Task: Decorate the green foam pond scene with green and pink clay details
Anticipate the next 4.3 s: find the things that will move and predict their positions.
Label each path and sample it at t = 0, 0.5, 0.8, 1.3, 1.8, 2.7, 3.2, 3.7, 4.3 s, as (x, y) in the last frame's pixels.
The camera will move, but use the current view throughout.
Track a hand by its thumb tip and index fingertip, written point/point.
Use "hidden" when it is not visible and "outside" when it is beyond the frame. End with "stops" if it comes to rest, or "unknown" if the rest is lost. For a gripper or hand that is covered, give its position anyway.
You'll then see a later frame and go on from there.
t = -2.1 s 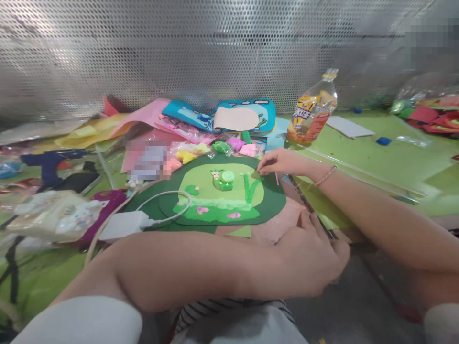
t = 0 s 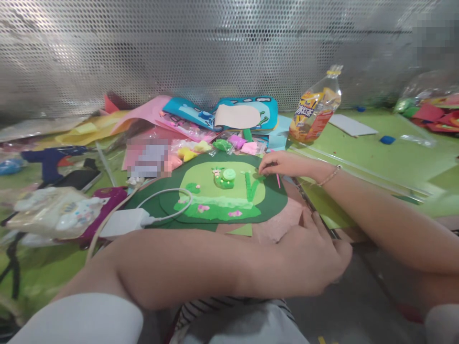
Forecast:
pink clay sculpting tool: (278, 181) hidden hidden hidden hidden hidden hidden (279, 162) (279, 148)
small plastic bag of light green clay: hidden hidden hidden hidden hidden hidden hidden (341, 268) (339, 257)
left hand: (323, 262)/(332, 234) (324, 261)/(332, 235) (322, 262)/(331, 233) (323, 264)/(331, 235) (324, 263)/(332, 235) (322, 264)/(330, 238) (322, 263)/(330, 237) (323, 254)/(319, 231) (324, 254)/(313, 224)

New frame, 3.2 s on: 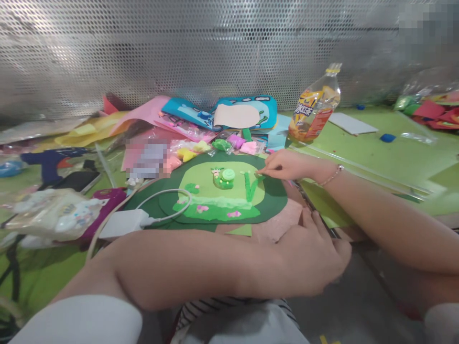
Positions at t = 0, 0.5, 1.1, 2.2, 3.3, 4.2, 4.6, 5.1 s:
pink clay sculpting tool: hidden (278, 161) (277, 147) (276, 164) stops
small plastic bag of light green clay: hidden (341, 267) (338, 256) (336, 258) stops
left hand: (322, 262)/(330, 236) (323, 253)/(318, 231) (324, 253)/(312, 223) (317, 252)/(312, 220) (316, 254)/(311, 222) (316, 252)/(310, 221) stops
right hand: (262, 175)/(283, 176) (263, 167)/(276, 172) (267, 141)/(264, 158) (269, 173)/(268, 172) (271, 179)/(267, 185) (271, 180)/(273, 186) (267, 176)/(268, 185) (267, 177)/(269, 186)

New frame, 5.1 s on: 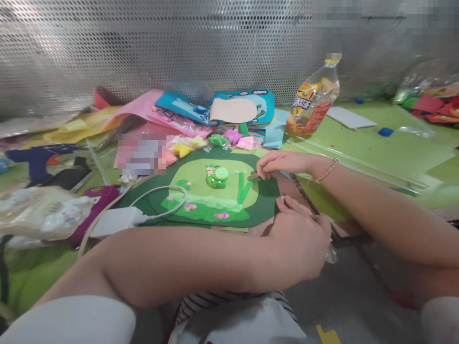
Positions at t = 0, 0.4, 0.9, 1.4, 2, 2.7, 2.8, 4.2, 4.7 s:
pink clay sculpting tool: (273, 160) (269, 154) (264, 165) (262, 153) (261, 155) (260, 153) (260, 153) (257, 157) (256, 157)
right hand: (264, 173)/(266, 182) (257, 159)/(257, 162) (250, 173)/(254, 167) (258, 154)/(257, 156) (253, 146)/(257, 159) (249, 146)/(257, 161) (249, 147)/(256, 161) (247, 153)/(248, 158) (249, 153)/(248, 159)

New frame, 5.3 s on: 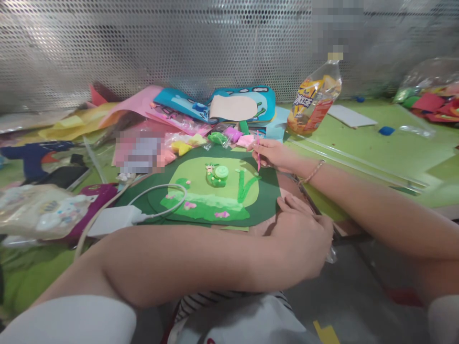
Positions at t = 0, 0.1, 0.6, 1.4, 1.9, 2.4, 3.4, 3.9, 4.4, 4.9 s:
pink clay sculpting tool: (258, 155) (257, 155) (255, 154) (262, 144) (264, 157) (262, 161) (275, 140) (268, 151) (266, 157) (270, 162)
small plastic bag of light green clay: (331, 254) (331, 254) (331, 254) (332, 255) (331, 254) (332, 254) (323, 208) (321, 222) stops
left hand: (312, 247)/(308, 217) (313, 247)/(308, 217) (310, 248)/(305, 219) (311, 244)/(307, 218) (311, 243)/(308, 217) (312, 247)/(306, 218) (328, 211)/(307, 193) (322, 223)/(309, 200) (318, 220)/(304, 199) (323, 221)/(304, 200)
right hand: (252, 148)/(249, 153) (251, 148)/(248, 154) (248, 151)/(245, 158) (254, 140)/(254, 147) (254, 168)/(250, 159) (252, 173)/(244, 156) (265, 137)/(260, 146) (260, 153)/(263, 158) (265, 158)/(262, 156) (268, 167)/(264, 167)

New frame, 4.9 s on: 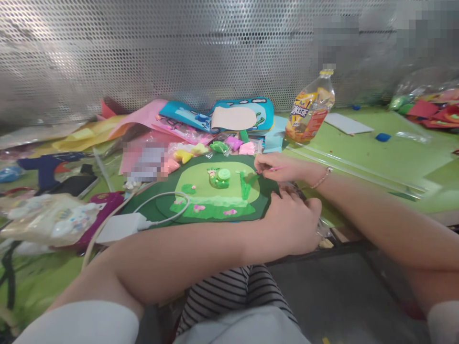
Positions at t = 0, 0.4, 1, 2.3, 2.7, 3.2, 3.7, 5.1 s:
pink clay sculpting tool: (270, 169) (269, 171) (265, 169) (265, 168) (265, 167) (265, 168) (260, 166) (279, 173)
right hand: (268, 174)/(264, 174) (267, 173)/(263, 173) (261, 171)/(261, 169) (259, 170)/(259, 169) (259, 170)/(260, 169) (259, 172)/(260, 172) (264, 167)/(261, 166) (256, 170)/(251, 175)

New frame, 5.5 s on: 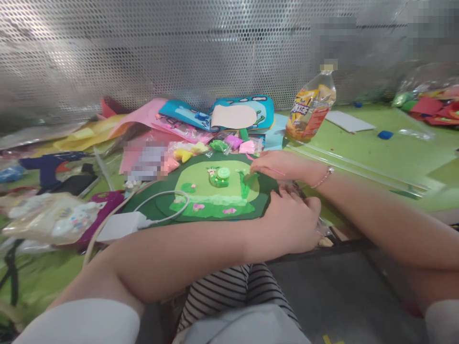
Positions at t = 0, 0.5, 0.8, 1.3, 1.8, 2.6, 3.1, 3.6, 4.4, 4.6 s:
pink clay sculpting tool: (278, 173) hidden hidden hidden hidden (294, 128) (271, 152) (273, 149) stops
small plastic bag of light green clay: (323, 228) (295, 169) (284, 165) (274, 157) (274, 155) (336, 226) (342, 260) (333, 251) (324, 233) (325, 232)
small light green clay piece: hidden hidden hidden hidden hidden (269, 137) (257, 158) (258, 165) (254, 165) (254, 165)
left hand: (320, 227)/(303, 204) (320, 166)/(296, 167) (297, 162)/(281, 159) (287, 165)/(273, 154) (282, 158)/(269, 146) (331, 230)/(329, 216) (329, 251)/(337, 240) (315, 242)/(311, 221) (316, 231)/(304, 207) (315, 232)/(305, 207)
right hand: (255, 169)/(254, 175) (281, 132)/(273, 137) (281, 159)/(276, 163) (279, 162)/(274, 165) (270, 152)/(272, 153) (271, 137)/(269, 138) (254, 162)/(260, 170) (256, 165)/(259, 167) (257, 169)/(251, 163) (257, 168)/(251, 165)

